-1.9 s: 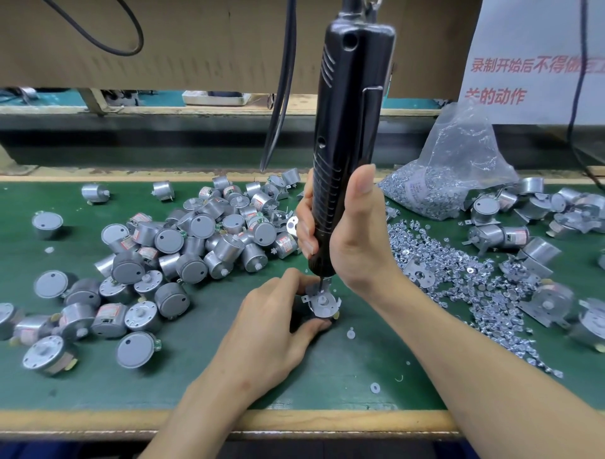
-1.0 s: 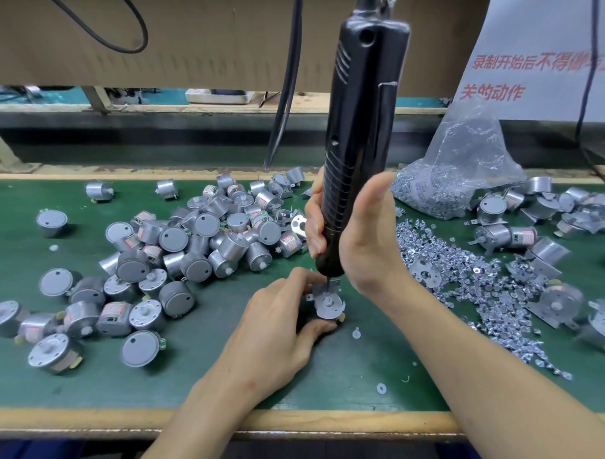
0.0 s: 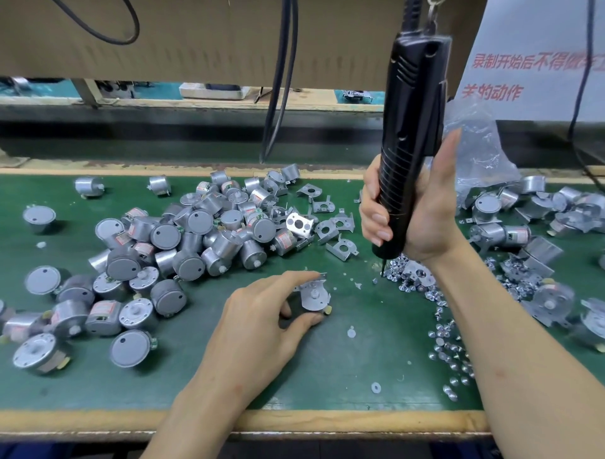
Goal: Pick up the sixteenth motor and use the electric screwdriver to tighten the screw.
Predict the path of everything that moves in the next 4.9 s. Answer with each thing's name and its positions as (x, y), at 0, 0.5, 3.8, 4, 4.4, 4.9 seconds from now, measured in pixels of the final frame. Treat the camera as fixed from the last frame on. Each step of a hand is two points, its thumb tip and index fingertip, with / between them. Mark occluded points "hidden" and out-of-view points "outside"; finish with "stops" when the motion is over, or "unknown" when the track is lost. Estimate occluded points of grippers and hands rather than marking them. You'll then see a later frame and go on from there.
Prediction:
black electric screwdriver: (408, 145) (396, 153) hidden (341, 157) (348, 158) (339, 86)
left hand: (323, 318)/(322, 276) (322, 315)/(321, 283) (326, 310)/(307, 301) (325, 310)/(306, 303) (327, 310)/(310, 289) (331, 311)/(321, 269)
right hand: (447, 129)/(371, 195) (437, 137)/(363, 201) unknown

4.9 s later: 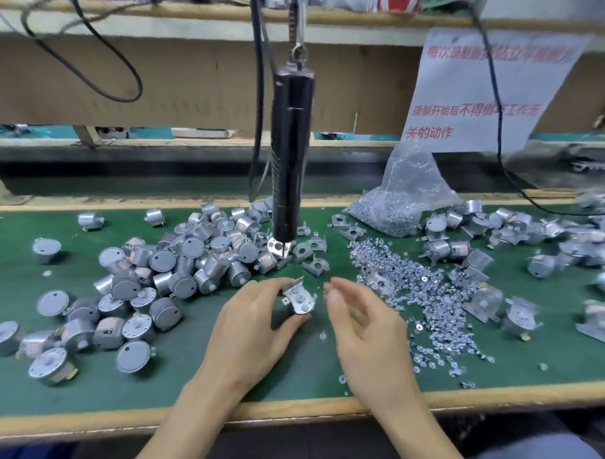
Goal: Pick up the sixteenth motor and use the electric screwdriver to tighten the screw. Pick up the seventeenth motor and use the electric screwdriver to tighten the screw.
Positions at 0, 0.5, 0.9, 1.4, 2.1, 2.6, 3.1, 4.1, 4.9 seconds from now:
black electric screwdriver: (290, 154) (290, 154) (290, 154) (290, 154) (354, 161) (361, 167) (356, 173) (352, 172) (351, 173)
small silver motor with bracket: (298, 299) (372, 304) hidden hidden hidden hidden hidden hidden hidden
small silver motor: (266, 262) (266, 262) (266, 262) (265, 265) (265, 268) (272, 283) (275, 286) (288, 295) hidden
left hand: (305, 317)/(296, 282) (359, 330)/(367, 282) (433, 284)/(417, 242) (276, 280)/(262, 265) (279, 282)/(276, 256) (273, 287)/(270, 272) (278, 285)/(275, 272) (300, 300)/(294, 280) (330, 300)/(315, 257)
right hand: (328, 295)/(326, 281) (377, 316)/(368, 296) (521, 240)/(459, 223) (269, 213)/(308, 175) (360, 153)/(336, 192) (367, 165)/(340, 192) (357, 172)/(339, 205) (356, 171)/(333, 199) (355, 171)/(336, 207)

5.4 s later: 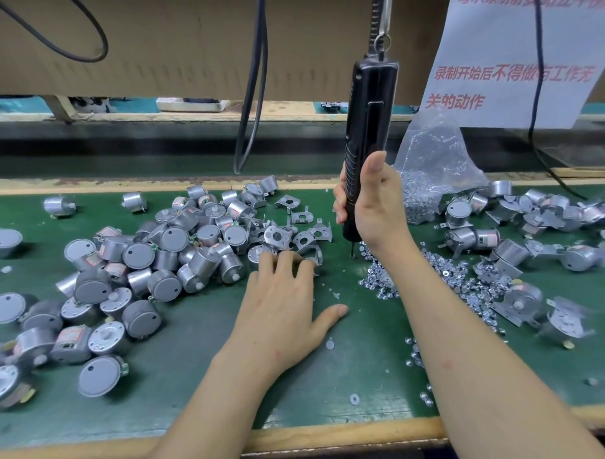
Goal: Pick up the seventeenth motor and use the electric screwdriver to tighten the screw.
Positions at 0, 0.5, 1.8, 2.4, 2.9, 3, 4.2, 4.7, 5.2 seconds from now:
black electric screwdriver: (366, 150) (371, 147) (365, 137) (358, 138) (360, 138) (362, 138) (366, 135) (371, 134) (375, 133)
metal mounting bracket: (312, 256) (333, 280) hidden hidden hidden hidden hidden hidden hidden
left hand: (346, 302)/(312, 266) (351, 299)/(325, 270) (321, 280)/(314, 267) (318, 278)/(317, 277) (310, 277)/(314, 275) (310, 277)/(316, 277) (306, 276)/(320, 282) (309, 276)/(312, 281) (312, 277)/(319, 281)
right hand: (371, 146)/(340, 190) (377, 145)/(339, 185) (388, 142)/(322, 185) (385, 147)/(312, 191) (389, 146)/(313, 189) (389, 147)/(313, 190) (396, 146)/(313, 189) (399, 149)/(316, 189) (400, 146)/(317, 185)

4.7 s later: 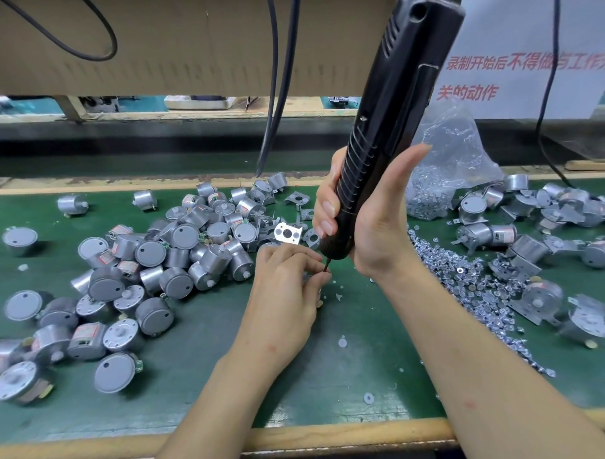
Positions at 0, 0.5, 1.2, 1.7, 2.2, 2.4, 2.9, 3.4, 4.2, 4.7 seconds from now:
black electric screwdriver: (387, 126) (391, 125) (396, 121) (405, 118) (379, 128) (370, 134) (353, 151) (360, 143) (367, 119) (356, 127)
small silver motor: hidden (307, 283) hidden hidden (307, 287) (307, 288) (313, 294) stops
metal mounting bracket: hidden hidden hidden hidden hidden hidden (290, 277) (293, 280) (310, 284) (311, 284)
left hand: (320, 273)/(324, 278) (323, 274)/(330, 279) (318, 273)/(334, 275) (320, 271)/(338, 277) (317, 293)/(323, 258) (311, 300)/(317, 269) (297, 293)/(300, 266) (294, 293)/(295, 272) (317, 302)/(314, 272) (320, 302)/(316, 269)
right hand: (418, 141)/(328, 184) (419, 138)/(330, 181) (433, 138)/(336, 179) (444, 134)/(340, 176) (406, 135)/(329, 183) (387, 134)/(329, 186) (357, 148)/(324, 201) (365, 147)/(326, 194) (376, 125)/(325, 174) (374, 144)/(307, 188)

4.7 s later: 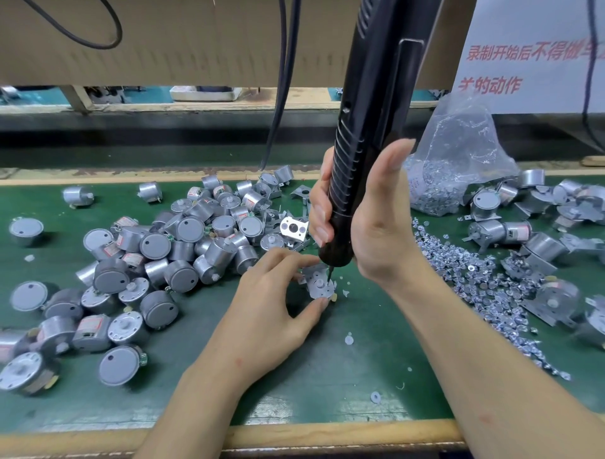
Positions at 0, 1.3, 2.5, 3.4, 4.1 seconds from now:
black electric screwdriver: (371, 115) (340, 141) (377, 112) (408, 126) (382, 133)
left hand: (327, 298)/(324, 265) (328, 297)/(319, 273) (330, 299)/(322, 264) (321, 285)/(325, 268) (332, 300)/(326, 268)
right hand: (391, 133)/(316, 181) (352, 151)/(301, 212) (388, 128)/(332, 174) (410, 128)/(377, 163) (381, 138)/(349, 177)

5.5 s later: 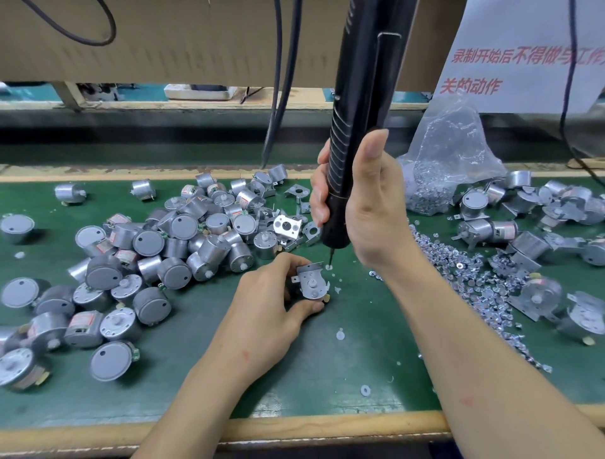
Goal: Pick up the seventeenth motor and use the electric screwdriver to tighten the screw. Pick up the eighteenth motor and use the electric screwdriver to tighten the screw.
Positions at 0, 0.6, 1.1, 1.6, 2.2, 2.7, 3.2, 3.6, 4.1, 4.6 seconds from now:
black electric screwdriver: (362, 109) (341, 114) (330, 120) (320, 129) (324, 132) (302, 94) (302, 94) (302, 94) (302, 94) (280, 96)
small silver motor: (313, 287) (313, 287) (313, 287) (314, 288) (314, 286) (321, 297) (516, 276) hidden hidden hidden
metal mounting bracket: (311, 280) (312, 281) (311, 281) (312, 282) (312, 281) (319, 291) (518, 270) hidden hidden hidden
left hand: (322, 302)/(315, 271) (323, 301)/(313, 269) (324, 299)/(312, 266) (323, 298)/(312, 265) (324, 296)/(309, 264) (337, 305)/(315, 283) (538, 284)/(466, 196) (505, 256)/(479, 220) (193, 341)/(124, 313) (180, 304)/(130, 288)
right hand: (369, 127)/(318, 164) (344, 129)/(299, 173) (333, 135)/(294, 178) (321, 134)/(290, 190) (317, 144)/(304, 201) (369, 230)/(367, 227) (515, 256)/(502, 260) (548, 180)/(482, 196) (251, 148)/(335, 111) (242, 150)/(256, 173)

